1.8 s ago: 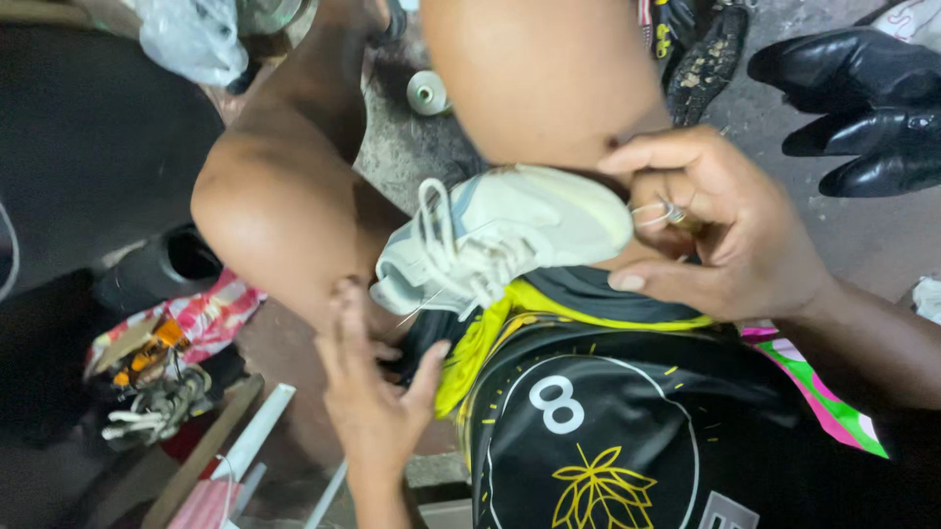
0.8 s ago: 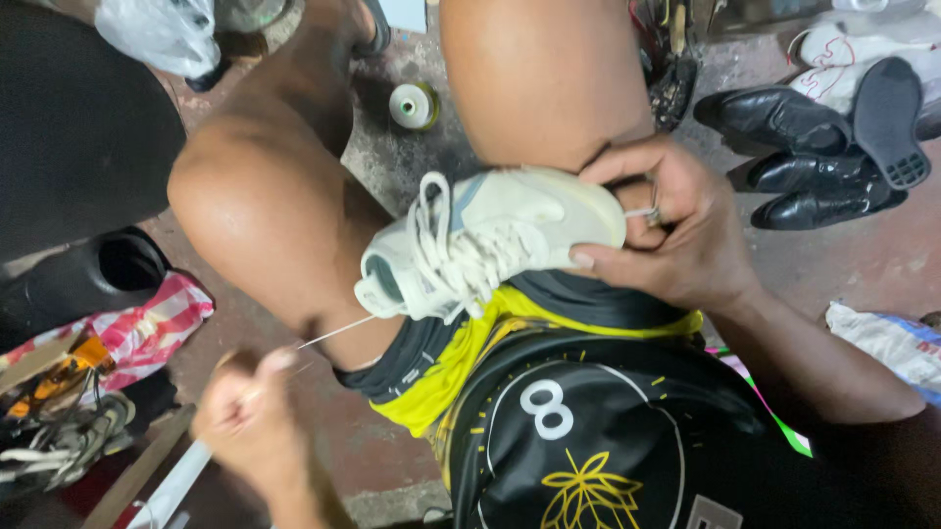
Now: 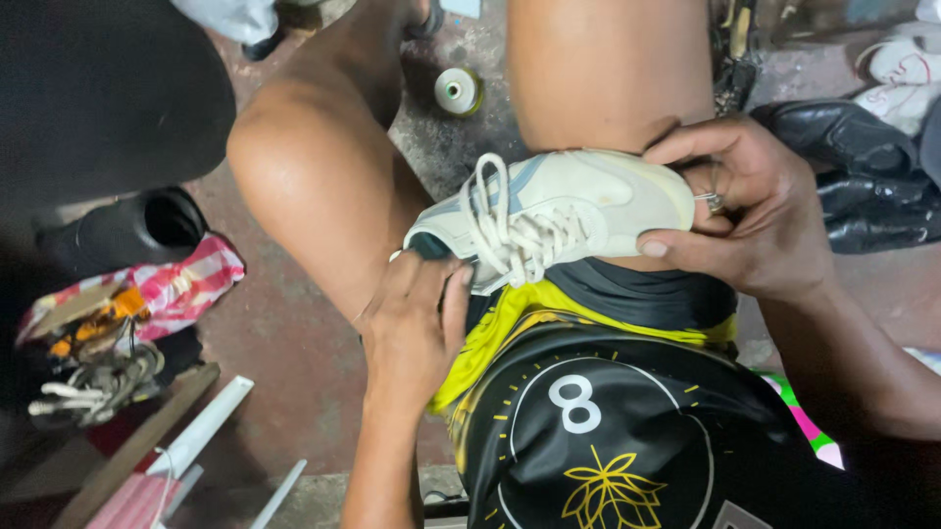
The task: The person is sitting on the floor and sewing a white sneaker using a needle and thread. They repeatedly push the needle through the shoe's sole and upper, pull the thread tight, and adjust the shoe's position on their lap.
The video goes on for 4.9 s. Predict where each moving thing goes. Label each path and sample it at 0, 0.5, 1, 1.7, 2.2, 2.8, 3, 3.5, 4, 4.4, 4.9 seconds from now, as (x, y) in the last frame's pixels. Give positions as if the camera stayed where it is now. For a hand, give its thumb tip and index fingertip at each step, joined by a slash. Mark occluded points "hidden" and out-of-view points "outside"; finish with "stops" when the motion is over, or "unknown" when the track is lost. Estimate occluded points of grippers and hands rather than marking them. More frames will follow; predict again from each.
white sneaker: (547, 215) (523, 226) (528, 224) (526, 237) (516, 232) (579, 227) (545, 256) (490, 314) (486, 306) (519, 242) (578, 207)
brass-handled sewing awl: (713, 201) (755, 234) (705, 189) (689, 199) (673, 204) (753, 211) hidden hidden hidden hidden hidden
white sewing thread: (700, 197) (663, 192) hidden hidden hidden (398, 235) (417, 234) (344, 252) (334, 260) (359, 246) (416, 201)
left hand: (463, 264)/(454, 257) (443, 264)/(426, 291) (428, 266)/(417, 293) (442, 292)/(430, 313) (424, 294)/(404, 326) (604, 260)/(579, 145) (589, 317)/(542, 183) (511, 399)/(456, 268) (541, 366)/(478, 255) (567, 288)/(536, 186) (625, 297)/(614, 182)
right hand: (646, 240)/(661, 156) (681, 311)/(684, 157) (596, 271)/(599, 171) (602, 250)/(602, 177) (594, 248)/(585, 182) (620, 262)/(596, 192) (676, 247)/(615, 225) (621, 255)/(576, 232) (547, 351)/(503, 333) (622, 302)/(576, 269) (686, 277)/(654, 248)

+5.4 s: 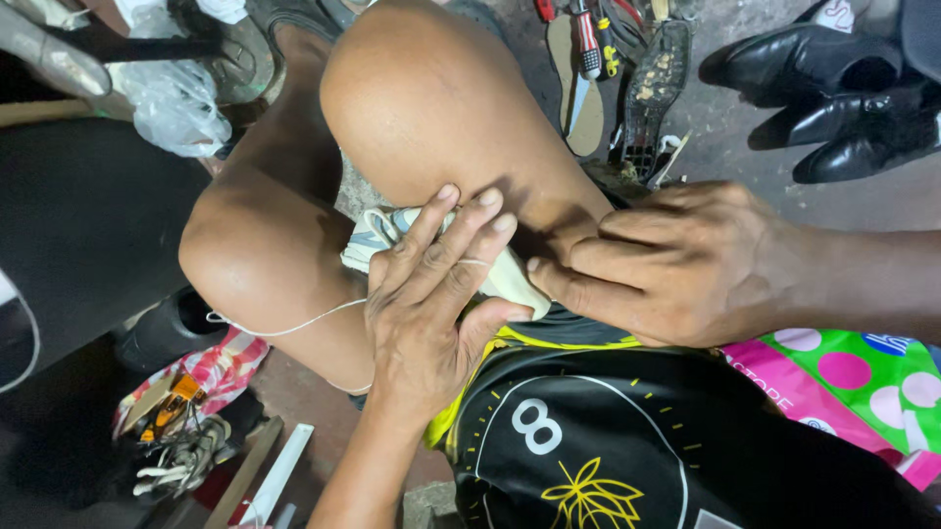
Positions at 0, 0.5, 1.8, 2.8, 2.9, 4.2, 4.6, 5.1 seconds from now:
white sneaker: (448, 262) (441, 255) (461, 249) (440, 272) (439, 280) (452, 274) (458, 266) (462, 261)
white sewing thread: (306, 323) (301, 321) (351, 327) (309, 381) (305, 387) (322, 391) (312, 383) (322, 378)
left hand: (536, 310)/(504, 220) (548, 286)/(515, 208) (315, 348)/(322, 330) (414, 346)/(391, 328) (410, 358)/(392, 350) (422, 356)/(414, 343) (409, 338)/(401, 334) (426, 326)/(422, 323)
right hand: (600, 296)/(545, 267) (624, 271)/(571, 246) (649, 206)/(614, 196) (470, 298)/(480, 300) (472, 295)/(489, 297) (460, 324)/(469, 326) (465, 318)/(474, 319) (464, 316)/(471, 314)

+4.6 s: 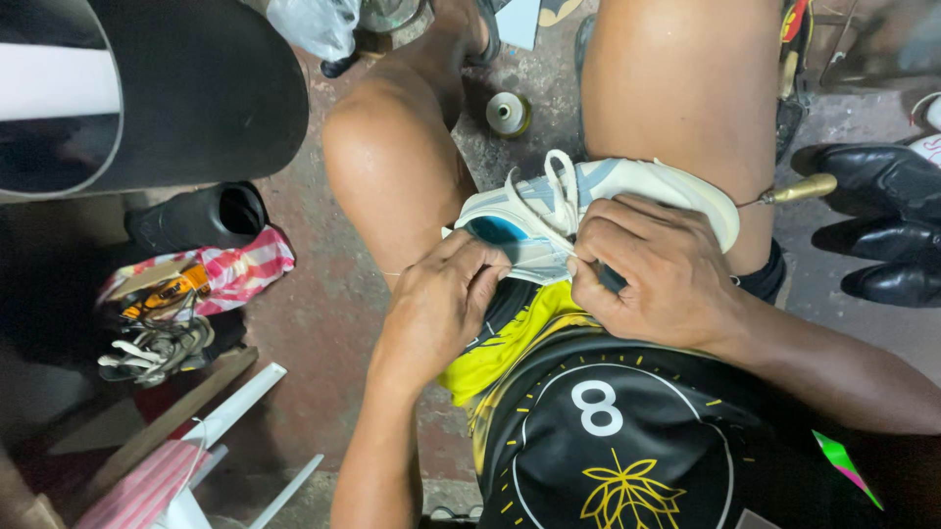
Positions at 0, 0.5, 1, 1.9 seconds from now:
white sneaker: (591, 215) (592, 215) (571, 214) (564, 222)
white sewing thread: (394, 273) (399, 276) (404, 286) (412, 305)
left hand: (502, 270)/(496, 263) (518, 268)/(511, 266) (500, 260)/(490, 254) (526, 257)/(523, 256)
right hand: (579, 263)/(595, 262) (576, 263)/(591, 259) (555, 263)/(573, 254) (559, 287)/(575, 277)

